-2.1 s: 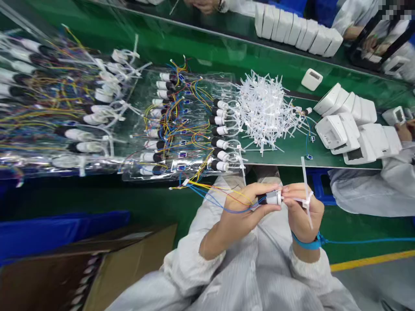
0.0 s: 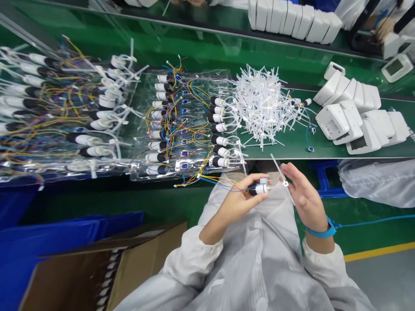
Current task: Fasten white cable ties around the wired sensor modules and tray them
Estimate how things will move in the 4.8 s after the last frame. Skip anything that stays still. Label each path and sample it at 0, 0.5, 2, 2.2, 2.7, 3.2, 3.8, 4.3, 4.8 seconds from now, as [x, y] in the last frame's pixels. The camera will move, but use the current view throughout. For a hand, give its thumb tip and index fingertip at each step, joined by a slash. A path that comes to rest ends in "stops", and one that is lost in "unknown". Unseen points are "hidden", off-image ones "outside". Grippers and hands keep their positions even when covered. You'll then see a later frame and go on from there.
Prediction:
black and white wired sensor module: [259, 188] [261, 193] [261, 198] [261, 199] [261, 195] [264, 194] [262, 197] [262, 186] [256, 189]
white cable tie: [285, 183] [281, 203] hidden hidden hidden hidden hidden [275, 186] [271, 190]
left hand: [269, 194]/[269, 177] [266, 191]/[268, 189] [272, 199]/[276, 196] [273, 199]/[277, 193] [274, 199]/[274, 195] [276, 198]/[277, 194] [272, 199]/[274, 197] [263, 182]/[265, 178] [256, 177]/[257, 177]
right hand: [296, 199]/[289, 165] [280, 187]/[273, 177] [274, 197]/[269, 198] [275, 196]/[269, 196] [276, 198]/[272, 197] [276, 196]/[273, 196] [273, 200]/[269, 200] [276, 183]/[270, 182] [272, 182]/[268, 178]

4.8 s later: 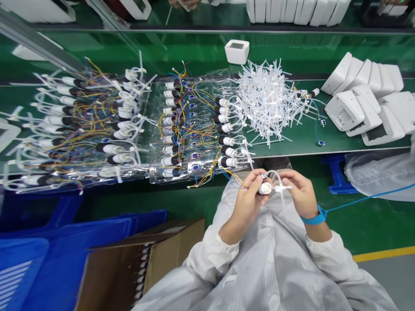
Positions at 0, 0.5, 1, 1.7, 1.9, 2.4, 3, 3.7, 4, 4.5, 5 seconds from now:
black and white wired sensor module: [265, 187] [269, 189] [272, 191] [276, 179] [277, 176] [271, 183] [232, 129] [217, 83] [216, 85] [218, 88] [220, 91]
white cable tie: [280, 187] [286, 191] [290, 198] [300, 175] [303, 170] [301, 172] [261, 114] [229, 73] [231, 79] hidden hidden
left hand: [264, 175]/[265, 175] [268, 176]/[267, 176] [269, 177]/[269, 176] [272, 177]/[274, 174] [272, 175]/[276, 171] [266, 178]/[277, 167] [237, 131]/[246, 118] [222, 77]/[216, 80] [209, 78]/[206, 83] [209, 87]/[206, 87] [162, 120]/[207, 127]
right hand: [281, 179]/[277, 176] [275, 192]/[273, 190] [279, 195]/[274, 198] [277, 183]/[280, 173] [278, 179]/[281, 171] [271, 183]/[276, 171] [242, 113]/[245, 118] [232, 77]/[228, 76] [237, 81]/[233, 82] [238, 89]/[234, 81] [283, 93]/[278, 81]

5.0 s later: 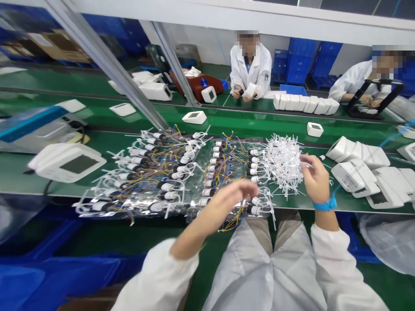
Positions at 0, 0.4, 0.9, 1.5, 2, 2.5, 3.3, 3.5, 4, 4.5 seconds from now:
black and white wired sensor module: [321, 158] [321, 158] [321, 158] [321, 158] [321, 158] [321, 158] [335, 165] [337, 164] [335, 170] [337, 173]
left hand: [243, 188]/[258, 188] [255, 235]/[254, 222] [257, 227]/[253, 218] [257, 225]/[254, 217] [257, 226]/[254, 216] [257, 226]/[253, 217] [258, 224]/[255, 215] stops
right hand: [303, 165]/[299, 157] [331, 196]/[332, 194] [336, 189]/[332, 187] [350, 187]/[347, 192] [322, 194]/[323, 204] [307, 181]/[317, 184] [341, 163]/[335, 165] [343, 161]/[338, 161] [341, 163]/[342, 165] [337, 165]/[338, 169]

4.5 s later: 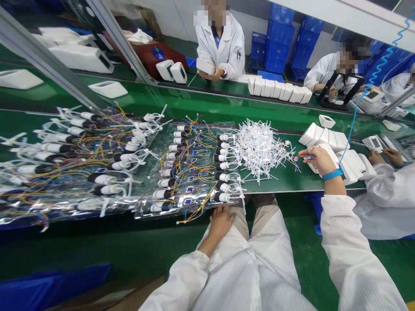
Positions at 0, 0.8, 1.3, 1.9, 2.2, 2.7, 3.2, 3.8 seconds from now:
black and white wired sensor module: [306, 157] [280, 193] [273, 227] [260, 221] [264, 224] [263, 232] [262, 228] [261, 228]
left hand: [232, 214]/[230, 205] [283, 226]/[281, 201] [277, 229]/[278, 224] [260, 215]/[263, 208] [267, 219]/[269, 216] [267, 215]/[273, 224] [271, 221]/[269, 221] [267, 223]/[269, 220]
right hand: [306, 149]/[307, 153] [301, 184]/[303, 191] [287, 199]/[279, 212] [282, 211]/[279, 194] [277, 207]/[272, 203] [273, 209]/[269, 211] [275, 210]/[272, 220] [273, 213]/[272, 216]

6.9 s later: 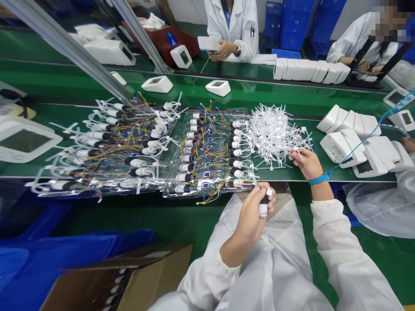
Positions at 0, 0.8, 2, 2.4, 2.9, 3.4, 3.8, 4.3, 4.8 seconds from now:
black and white wired sensor module: [264, 206] [274, 181] [275, 195] [272, 196] [269, 199] [268, 201] [268, 199] [272, 202] [272, 201]
white cable tie: [295, 153] [302, 161] [295, 197] [294, 199] [293, 199] [291, 202] [291, 201] [294, 200] [295, 198]
left hand: [270, 187]/[267, 192] [274, 162]/[271, 168] [273, 182]/[271, 187] [268, 182]/[267, 190] [266, 185]/[266, 192] [264, 186]/[264, 193] [264, 184]/[265, 192] [269, 185]/[271, 194] [268, 183]/[269, 192]
right hand: [291, 153]/[292, 153] [299, 166]/[295, 167] [281, 196]/[282, 195] [279, 199]/[280, 196] [276, 203]/[274, 199] [275, 205]/[276, 202] [274, 204]/[275, 201] [278, 203]/[277, 206] [280, 203]/[278, 205]

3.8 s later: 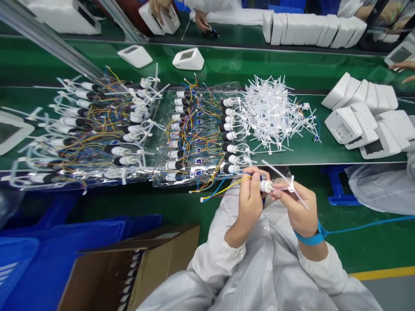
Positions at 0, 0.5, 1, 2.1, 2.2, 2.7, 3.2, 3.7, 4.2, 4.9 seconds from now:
white cable tie: [291, 187] [295, 187] [296, 184] [291, 189] [289, 189] [295, 195] [290, 190] [282, 193] [281, 203] [279, 190]
left hand: [260, 170]/[262, 179] [266, 171]/[269, 180] [264, 169]/[267, 178] [257, 172]/[264, 173] [255, 174]/[263, 175] [256, 184]/[262, 182] [253, 180]/[260, 179] [252, 182]/[259, 182] [258, 178]/[260, 181] [270, 185]/[267, 181]
right hand: [272, 191]/[273, 187] [277, 190]/[275, 193] [278, 190]/[276, 192] [278, 186]/[272, 185] [276, 187]/[271, 187] [276, 193]/[272, 193] [273, 191]/[269, 192] [269, 191]/[266, 192] [305, 220]/[287, 173] [290, 183]/[279, 179]

